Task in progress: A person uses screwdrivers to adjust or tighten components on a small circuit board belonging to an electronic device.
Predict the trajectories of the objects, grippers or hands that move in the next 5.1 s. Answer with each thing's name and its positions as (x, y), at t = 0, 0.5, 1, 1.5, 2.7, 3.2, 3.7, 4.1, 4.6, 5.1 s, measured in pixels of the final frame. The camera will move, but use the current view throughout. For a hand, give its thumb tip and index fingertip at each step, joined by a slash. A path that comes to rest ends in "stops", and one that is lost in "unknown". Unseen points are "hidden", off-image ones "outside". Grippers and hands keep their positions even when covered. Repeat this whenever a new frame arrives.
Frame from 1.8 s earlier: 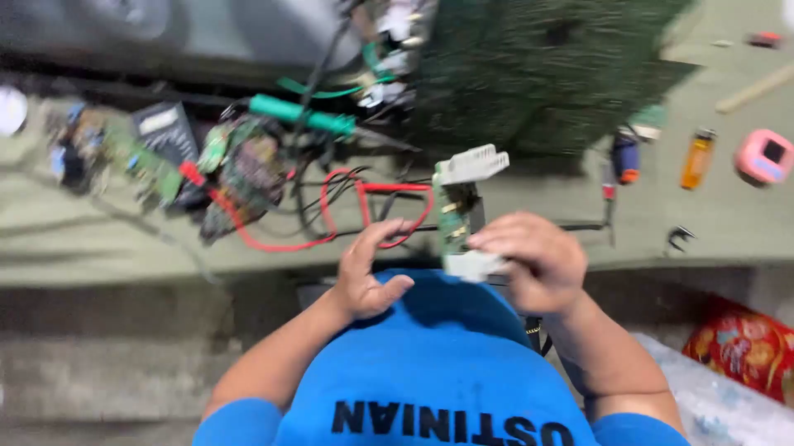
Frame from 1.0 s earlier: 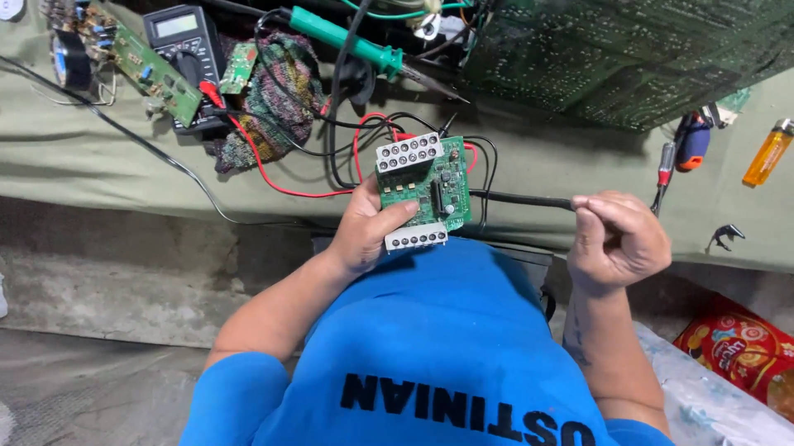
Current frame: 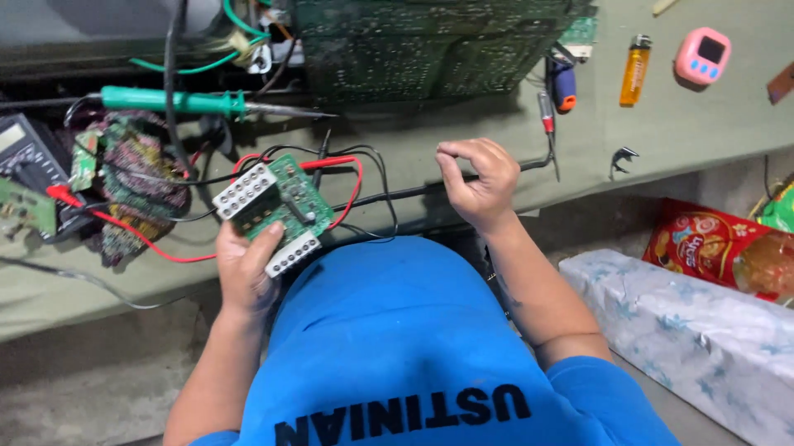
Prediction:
small green circuit board with white terminal blocks: (275, 212) (345, 208) (410, 165) (402, 168) (387, 162) (376, 162) (375, 162) (377, 161) (369, 157) (347, 162)
thin screwdriver with clear and red handle: (548, 126) (550, 122) (549, 119) (503, 146) (463, 157) (438, 162) (419, 172) (437, 170) (432, 170) (457, 150)
left hand: (279, 223)/(259, 198) (342, 214)/(339, 180) (391, 170)/(391, 122) (365, 182)/(362, 149) (370, 205)/(372, 192) (369, 204)/(359, 188) (369, 209)/(357, 180) (357, 199)/(362, 183) (351, 198)/(358, 183) (340, 207)/(331, 190)
right hand: (440, 148)/(439, 148) (539, 125)/(558, 114) (545, 124)/(556, 113) (500, 134)/(517, 115) (514, 124)/(464, 151) (441, 154)/(426, 154) (404, 157)/(412, 169) (423, 147)/(426, 172) (434, 144)/(434, 171) (485, 119)/(461, 146)

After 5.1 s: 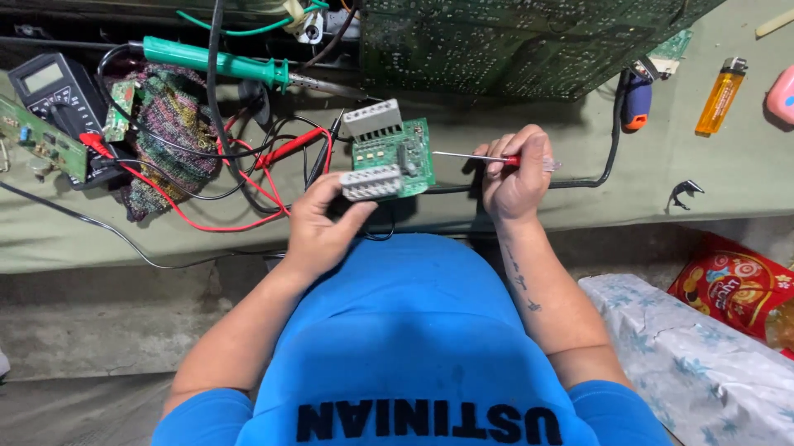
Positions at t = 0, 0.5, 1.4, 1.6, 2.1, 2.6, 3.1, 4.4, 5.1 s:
small green circuit board with white terminal blocks: (387, 155) (376, 168) (378, 163) (384, 166) (385, 162) (384, 164) (384, 165) (415, 165) (413, 164)
thin screwdriver with clear and red handle: (506, 160) (512, 157) (518, 162) (472, 215) (441, 214) (439, 219) (442, 219) (497, 177) (492, 175)
left hand: (372, 202)/(365, 182) (323, 196)/(343, 192) (329, 189)/(338, 201) (338, 187)/(342, 204) (341, 182)/(342, 195) (341, 183)/(340, 198) (342, 183)/(345, 198) (393, 206)/(398, 189) (400, 210)/(389, 188)
right hand: (545, 132)/(511, 156) (554, 130)/(518, 150) (563, 143)/(521, 157) (451, 230)/(455, 213) (415, 217)/(419, 205) (416, 222)/(419, 211) (420, 221)/(423, 213) (506, 156)/(486, 169) (491, 150)/(483, 173)

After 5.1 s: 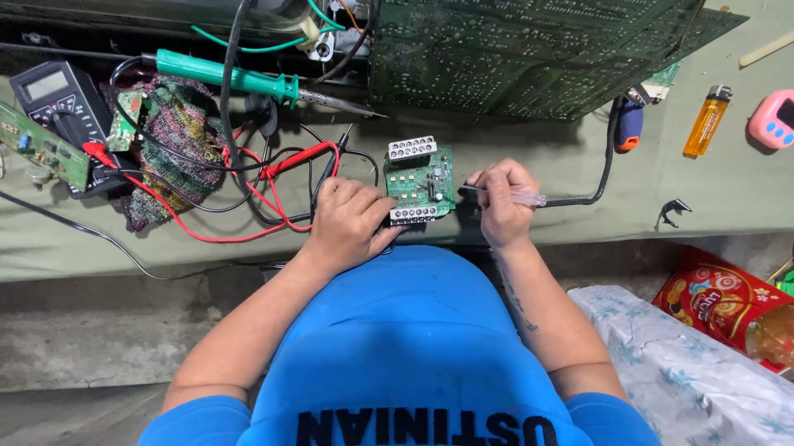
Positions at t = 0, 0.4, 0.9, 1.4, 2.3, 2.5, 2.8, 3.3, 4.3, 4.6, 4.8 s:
thin screwdriver with clear and red handle: (494, 193) (483, 177) (473, 187) (470, 187) (467, 186) (466, 184) (467, 182) (466, 181) (453, 186) stops
left hand: (405, 225)/(394, 204) (392, 213)/(385, 195) (386, 207)/(383, 199) (393, 211)/(384, 196) stops
right hand: (493, 169)/(484, 190) (483, 166)/(473, 170) (474, 173)/(460, 185) (470, 174)/(457, 184) (462, 175)/(450, 186) (462, 176)/(451, 186) (465, 174)/(453, 182) (464, 173)/(451, 180) (433, 186)/(429, 181) stops

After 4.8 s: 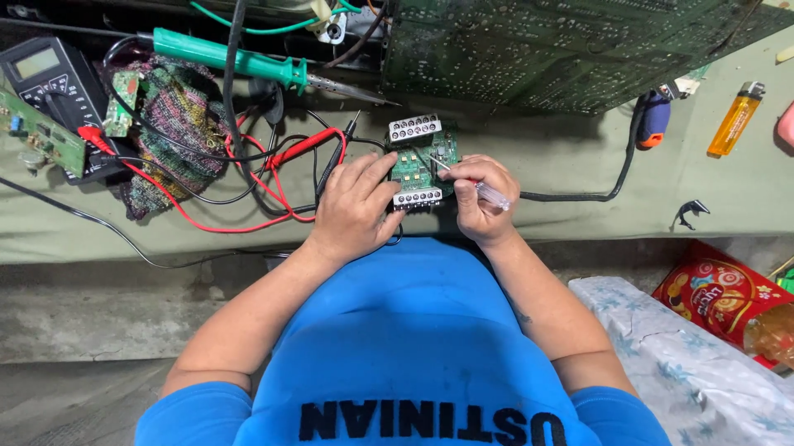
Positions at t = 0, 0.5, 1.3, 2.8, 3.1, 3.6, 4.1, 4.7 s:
thin screwdriver with clear and red handle: (471, 182) (479, 188) (482, 187) (514, 162) (516, 164) (507, 166) (514, 169) (516, 165)
left hand: (406, 204)/(396, 187) (413, 178)/(408, 152) (407, 129)/(410, 114) (395, 222)/(385, 192) (404, 207)/(405, 189) (396, 219)/(389, 191) stops
right hand: (455, 182)/(449, 177) (457, 182)/(453, 177) (468, 177)/(458, 180) (515, 149)/(498, 157) (514, 150)/(496, 158) (504, 154)/(489, 163) (510, 156)/(492, 167) (513, 150)/(495, 162)

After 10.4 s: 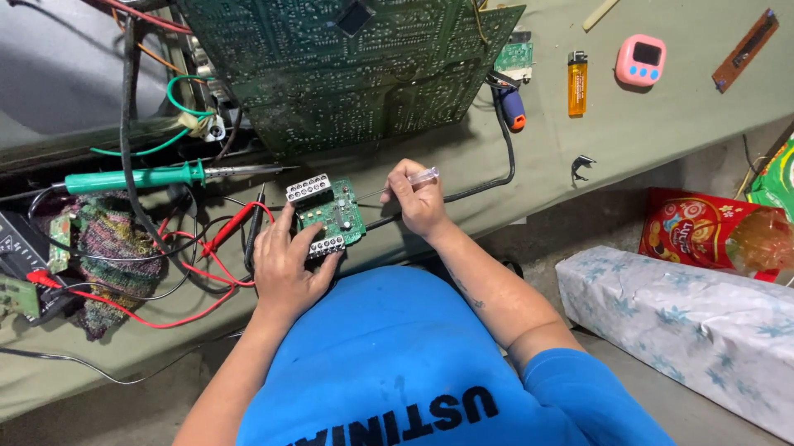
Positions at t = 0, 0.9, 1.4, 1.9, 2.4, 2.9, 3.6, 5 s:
small green circuit board with white terminal blocks: (326, 217) (328, 214) (328, 216) (296, 218) (302, 225) (301, 236) (306, 251) (324, 243)
thin screwdriver with clear and red handle: (402, 185) (405, 186) (414, 185) (432, 178) (427, 181) (424, 175) (420, 179) (409, 198)
left hand: (339, 251)/(319, 225) (341, 249)/(321, 226) (342, 250)/(322, 228) (264, 235)/(278, 226) (275, 243)/(285, 227) (286, 258)/(288, 235) (303, 270)/(297, 256) (329, 273)/(313, 255)
right hand: (391, 171)/(386, 192) (389, 169)/(386, 193) (399, 163)/(397, 188) (454, 155)/(430, 173) (432, 164)/(421, 175) (426, 156)/(421, 166) (426, 159)/(415, 170) (401, 181)/(396, 196)

